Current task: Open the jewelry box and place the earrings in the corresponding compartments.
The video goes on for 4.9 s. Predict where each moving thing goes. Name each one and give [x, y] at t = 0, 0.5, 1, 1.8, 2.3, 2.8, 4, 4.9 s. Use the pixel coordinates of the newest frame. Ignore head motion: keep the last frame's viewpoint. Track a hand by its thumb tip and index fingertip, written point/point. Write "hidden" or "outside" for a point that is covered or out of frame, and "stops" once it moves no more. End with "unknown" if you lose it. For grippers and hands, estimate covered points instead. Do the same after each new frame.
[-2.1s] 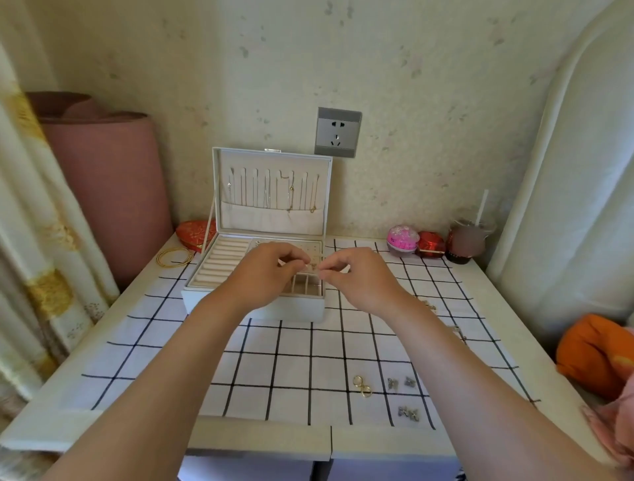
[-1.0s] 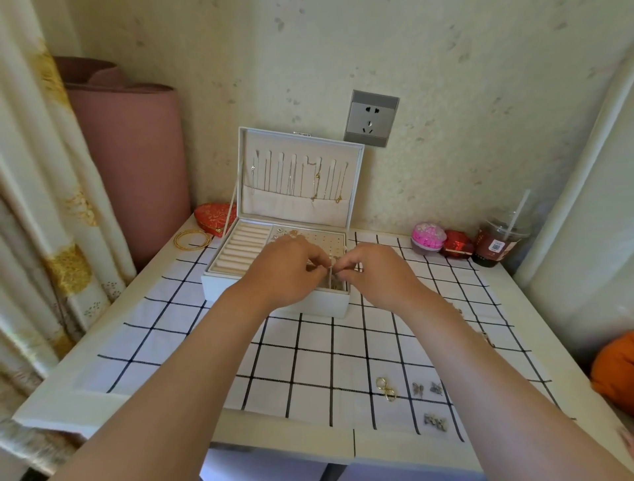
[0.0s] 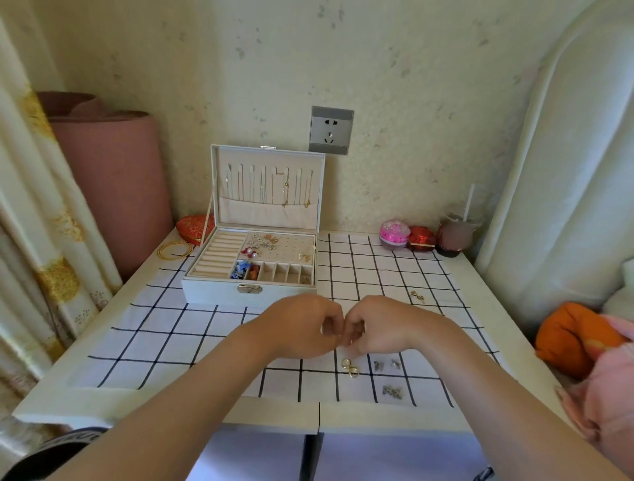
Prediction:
gold hoop earring: [347, 364] [349, 333] [344, 316] [289, 264] [295, 260] [297, 266] [292, 274] [292, 274]
gold hoop earring: [353, 372] [354, 371] [341, 343] [281, 254] [292, 280] stops
left hand: [340, 338]/[340, 334] [356, 377]/[364, 363] [340, 349]/[343, 343] [280, 252]/[279, 247] [283, 252]/[289, 251] [285, 268]/[295, 257] [387, 288]/[391, 280] [411, 292]/[410, 279]
right hand: [347, 352]/[344, 350] [353, 333]/[345, 335] [341, 322]/[338, 314] [293, 265]/[287, 262] [297, 256]/[296, 254] [307, 261]/[297, 265] [423, 280]/[409, 275] [417, 293]/[412, 291]

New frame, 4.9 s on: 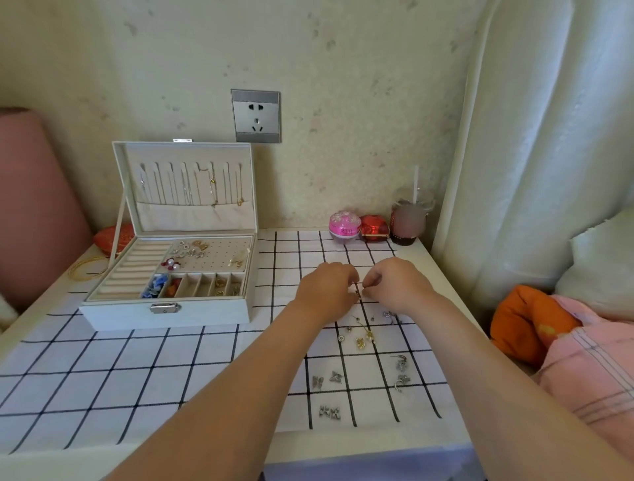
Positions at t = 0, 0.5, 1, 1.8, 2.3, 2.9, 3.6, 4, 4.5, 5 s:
red and gold stud earring: [357, 293] [348, 277] [276, 241] [177, 211] [174, 218] [181, 224] [191, 227] [210, 242] stops
red and gold stud earring: [364, 289] [352, 277] [279, 241] [183, 212] [209, 231] [212, 228] [208, 229] [212, 240] [215, 243] [219, 243]
left hand: [358, 290]/[358, 275] [346, 275]/[347, 275] [273, 242]/[274, 241] [169, 212]/[173, 208] [164, 216]/[173, 214] [174, 224]/[176, 215] [184, 224]/[190, 214] [198, 247]/[211, 229] [201, 254]/[210, 229] [205, 253]/[218, 231]
right hand: [366, 290]/[360, 288] [348, 279]/[344, 274] [272, 243]/[269, 235] [187, 213]/[186, 210] [209, 233]/[208, 233] [212, 228]/[207, 233] [206, 233]/[203, 230] [215, 240]/[213, 243] [225, 241]/[213, 246] [223, 244]/[218, 246]

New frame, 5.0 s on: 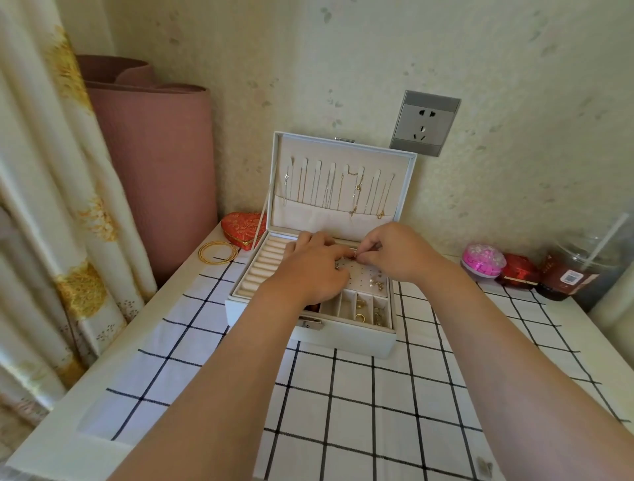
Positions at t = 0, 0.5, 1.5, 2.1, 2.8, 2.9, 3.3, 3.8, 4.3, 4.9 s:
tiny stud earring: hidden hidden [517, 390] [521, 383] [515, 360] [508, 345] [445, 267] [360, 242] [351, 223] [371, 223]
tiny stud earring: hidden hidden [544, 395] [543, 379] [528, 352] [515, 341] [447, 277] [385, 257] [368, 266] [370, 236]
left hand: [345, 266]/[357, 244] [342, 266]/[352, 241] [501, 336]/[507, 330] [517, 374]/[525, 374] [515, 356]/[512, 360] [508, 340]/[506, 341] [441, 262]/[440, 277] [358, 238]/[360, 250] [347, 217]/[349, 243] [372, 218]/[371, 233]
right hand: [357, 258]/[355, 259] [352, 259]/[346, 259] [539, 358]/[516, 344] [546, 376]/[539, 382] [524, 352]/[518, 349] [517, 337]/[505, 333] [448, 277]/[444, 259] [384, 257]/[381, 255] [370, 266]/[365, 267] [371, 236]/[366, 225]

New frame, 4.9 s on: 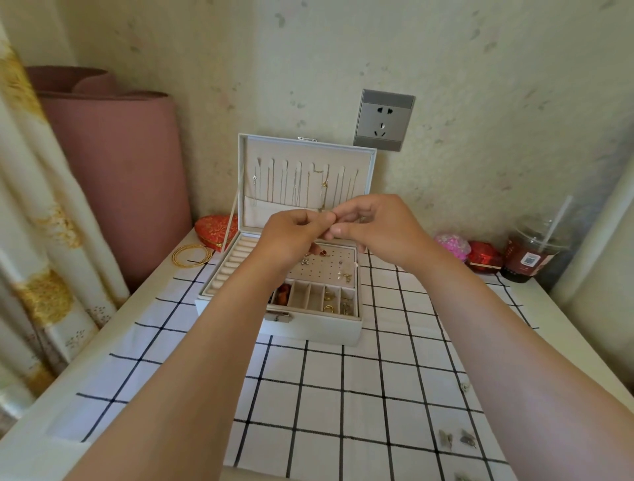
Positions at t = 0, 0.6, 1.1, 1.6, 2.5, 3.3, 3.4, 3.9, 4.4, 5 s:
tiny stud earring: [332, 217] [342, 253] [341, 233] [337, 212] [336, 222] [337, 246] [339, 250] hidden hidden hidden
tiny stud earring: [332, 229] [358, 239] [348, 245] [351, 246] [343, 231] [351, 250] [350, 250] [347, 254] hidden hidden
left hand: [332, 212]/[333, 227] [342, 249]/[343, 244] [342, 229]/[342, 231] [335, 212]/[340, 211] [333, 215]/[338, 223] [334, 243]/[340, 237] [338, 250]/[341, 241] [339, 256]/[342, 243] [346, 251]/[354, 234] [487, 353]/[492, 350]
right hand: [334, 229]/[328, 219] [357, 239]/[353, 241] [351, 243]/[347, 247] [354, 243]/[348, 247] [346, 236]/[342, 221] [351, 251]/[350, 253] [351, 250]/[348, 252] [349, 255]/[343, 258] [377, 246]/[371, 244] [525, 356]/[505, 347]

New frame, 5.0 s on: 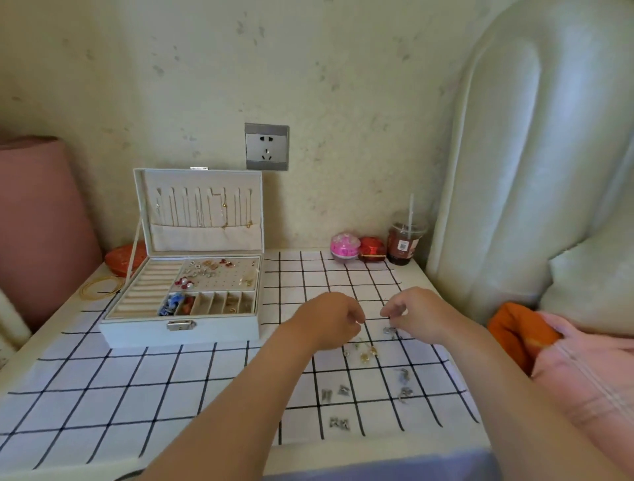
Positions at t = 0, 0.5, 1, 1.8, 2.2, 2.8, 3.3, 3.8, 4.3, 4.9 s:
silver drop earring: [387, 330] [391, 329] [344, 295] [212, 278] [218, 305] stops
silver drop earring: [393, 331] [396, 331] [349, 300] [217, 296] [223, 294] [220, 301] [218, 307] stops
pearl stud earring: [346, 353] [346, 353] [346, 353] [346, 353] [346, 353] [346, 353] [346, 353] [345, 353] [345, 339] [271, 272]
pearl stud earring: [356, 345] [356, 345] [356, 345] [356, 345] [356, 345] [356, 345] [356, 345] [351, 347] [345, 319] [277, 274]
left hand: [357, 322]/[364, 320] [389, 327]/[391, 324] [342, 287]/[346, 287] [211, 275]/[213, 273] [215, 290]/[220, 286] [215, 294]/[222, 287] [319, 323]/[328, 319] [345, 348]/[346, 348] [346, 343]/[346, 339] [273, 270]/[268, 272]
right hand: [392, 320]/[379, 316] [394, 330]/[394, 330] [343, 291]/[346, 293] [215, 296]/[216, 298] [226, 289]/[220, 292] [238, 285]/[226, 286] [341, 331]/[333, 330] [359, 351]/[349, 348] [344, 325]/[339, 316] [277, 274]/[266, 270]

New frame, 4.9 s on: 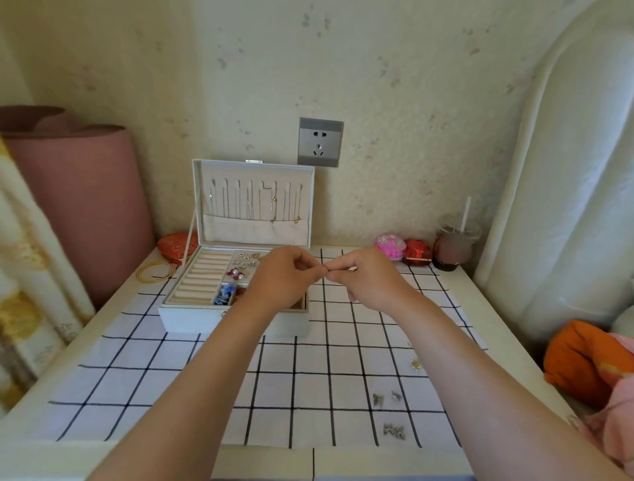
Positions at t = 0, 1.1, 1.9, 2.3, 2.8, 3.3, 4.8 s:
pearl stud earring: [324, 270] [262, 238] [255, 236] [270, 235] [263, 253] [265, 281] hidden
pearl stud earring: [328, 272] [281, 261] [275, 263] [275, 238] [271, 253] [282, 274] hidden
left hand: [327, 268]/[321, 269] [262, 237]/[260, 237] [256, 233]/[257, 236] [267, 231]/[273, 234] [261, 246]/[270, 252] [270, 284]/[271, 270] [372, 385]/[376, 373]
right hand: [329, 271]/[319, 267] [279, 262]/[275, 258] [277, 264]/[271, 267] [269, 243]/[274, 233] [270, 252]/[269, 247] [278, 272]/[278, 269] [387, 381]/[378, 370]

